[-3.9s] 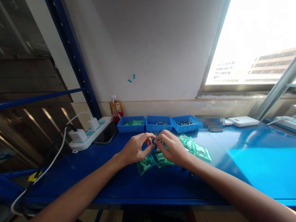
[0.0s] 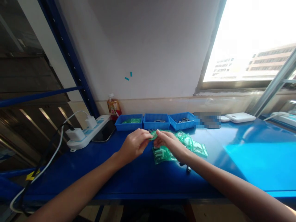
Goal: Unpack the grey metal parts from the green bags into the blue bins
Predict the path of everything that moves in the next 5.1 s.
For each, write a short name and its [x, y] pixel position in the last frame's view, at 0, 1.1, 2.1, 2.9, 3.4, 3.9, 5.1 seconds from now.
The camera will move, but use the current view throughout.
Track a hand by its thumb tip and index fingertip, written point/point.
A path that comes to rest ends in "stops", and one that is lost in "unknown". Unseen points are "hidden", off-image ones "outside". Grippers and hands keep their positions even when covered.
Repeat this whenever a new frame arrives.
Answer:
small green plastic bag: [154, 134] [130, 121] [155, 130] [155, 133] [158, 134] [154, 133] [152, 130]
left hand: [148, 140]/[152, 139] [128, 121]/[127, 122] [151, 127]/[155, 136] [151, 132]/[150, 133] [153, 135]/[152, 137] [147, 132]/[149, 131] [148, 131]/[147, 129]
right hand: [155, 131]/[153, 142] [165, 128]/[163, 117] [162, 128]/[158, 129] [159, 132]/[161, 136] [164, 134]/[161, 135] [163, 134]/[158, 132] [160, 134]/[157, 137]

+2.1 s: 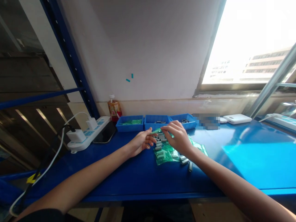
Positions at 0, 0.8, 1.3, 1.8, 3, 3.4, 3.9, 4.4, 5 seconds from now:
small green plastic bag: [157, 131] [157, 135] [159, 136] [156, 135] [154, 132] [155, 134] [158, 138] [153, 136] [134, 122]
left hand: [153, 129]/[157, 137] [153, 133]/[152, 134] [155, 136]/[154, 138] [149, 133]/[151, 132] [151, 132]/[149, 131] [154, 136]/[154, 137] [154, 141]/[155, 140] [150, 131]/[151, 139] [126, 121]/[128, 117]
right hand: [164, 130]/[160, 131] [161, 133]/[163, 137] [166, 136]/[163, 136] [165, 135]/[160, 133] [162, 135]/[159, 139] [161, 136]/[157, 135] [162, 130]/[162, 140] [161, 138]/[153, 135] [158, 137]/[154, 135]

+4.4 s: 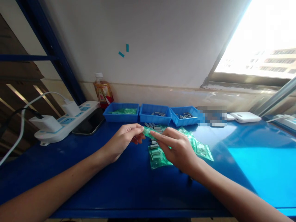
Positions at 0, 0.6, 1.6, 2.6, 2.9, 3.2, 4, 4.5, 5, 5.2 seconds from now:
small green plastic bag: [149, 132] [126, 112] hidden hidden hidden hidden hidden hidden hidden hidden
small green plastic bag: [160, 158] [160, 158] [154, 144] [156, 138] [156, 131] [158, 130] [159, 128] [152, 128] [157, 124] [157, 121]
left hand: [145, 127]/[145, 137] [116, 109]/[119, 105] [151, 133]/[150, 145] [153, 135]/[151, 139] [147, 137]/[149, 138] [159, 132]/[158, 133] [149, 135]/[158, 130] [143, 118]/[151, 134] [150, 135]/[156, 134] [151, 132]/[153, 130]
right hand: [160, 139]/[149, 133] [156, 136]/[151, 133] [165, 143]/[152, 141] [166, 142]/[152, 140] [162, 132]/[161, 142] [164, 136]/[160, 132] [167, 124]/[159, 134] [165, 133]/[158, 132] [165, 124]/[163, 131] [164, 129]/[162, 129]

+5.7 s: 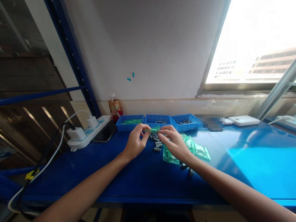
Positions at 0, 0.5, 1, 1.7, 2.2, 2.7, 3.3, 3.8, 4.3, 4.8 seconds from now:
small green plastic bag: [155, 130] [155, 131] [138, 119] hidden hidden hidden hidden hidden hidden hidden
grey metal part: hidden hidden hidden hidden hidden [153, 134] [159, 134] [159, 136] [159, 134] hidden
left hand: [151, 131]/[151, 130] [148, 126]/[157, 136] [137, 116]/[134, 110] [161, 146]/[159, 145] [164, 148]/[163, 147] unknown
right hand: [160, 133]/[157, 135] [163, 132]/[159, 132] [179, 128]/[176, 121] [143, 152]/[145, 150] [64, 202]/[85, 178] [154, 139]/[152, 138] [162, 134]/[162, 137] [160, 138]/[159, 136] [160, 137]/[160, 134] [166, 125]/[166, 121]

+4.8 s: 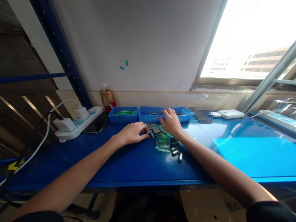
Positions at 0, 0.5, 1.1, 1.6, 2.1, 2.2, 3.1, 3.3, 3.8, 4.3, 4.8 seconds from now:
grey metal part: [148, 131] [149, 126] [150, 125] [152, 125] [151, 125] [152, 125] [152, 125] [152, 125] [152, 123] hidden hidden
left hand: [149, 135]/[147, 132] [146, 126]/[145, 128] [148, 122]/[147, 127] [153, 125]/[151, 124] [152, 122]/[150, 125] [151, 121]/[150, 126] [150, 124]/[151, 124] [152, 128]/[151, 125] [149, 125]/[150, 128] [146, 132]/[146, 130] [150, 124]/[149, 129]
right hand: [159, 116]/[159, 113] [159, 124]/[153, 122] [153, 125]/[154, 131] [154, 124]/[156, 131] [153, 127]/[152, 124] [153, 127]/[152, 125] [154, 125]/[154, 127] [153, 125]/[154, 128] [155, 123]/[155, 123] [158, 119]/[158, 116] [151, 129]/[150, 127]

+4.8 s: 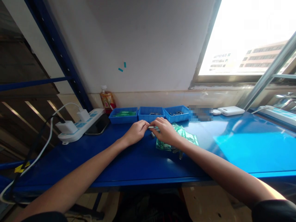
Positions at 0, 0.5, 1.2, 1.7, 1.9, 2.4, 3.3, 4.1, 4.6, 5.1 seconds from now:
grey metal part: [151, 128] [150, 125] [151, 124] [150, 124] [150, 125] [150, 124] [160, 109] hidden hidden hidden
grey metal part: hidden hidden hidden hidden hidden hidden [144, 127] [149, 125] stops
left hand: [149, 124]/[149, 129] [150, 127]/[150, 127] [150, 127]/[150, 126] [150, 128]/[150, 121] [150, 127]/[150, 125] [150, 128]/[150, 124] [143, 129]/[145, 127] [150, 129]/[151, 126] [149, 126]/[150, 129] [149, 126]/[150, 126]
right hand: [151, 129]/[150, 127] [151, 126]/[153, 128] [152, 125]/[154, 129] [153, 125]/[154, 128] [152, 125]/[154, 129] [152, 126]/[152, 127] [161, 113]/[162, 111] [152, 127]/[152, 128] [152, 128]/[152, 126] [151, 127]/[152, 126]

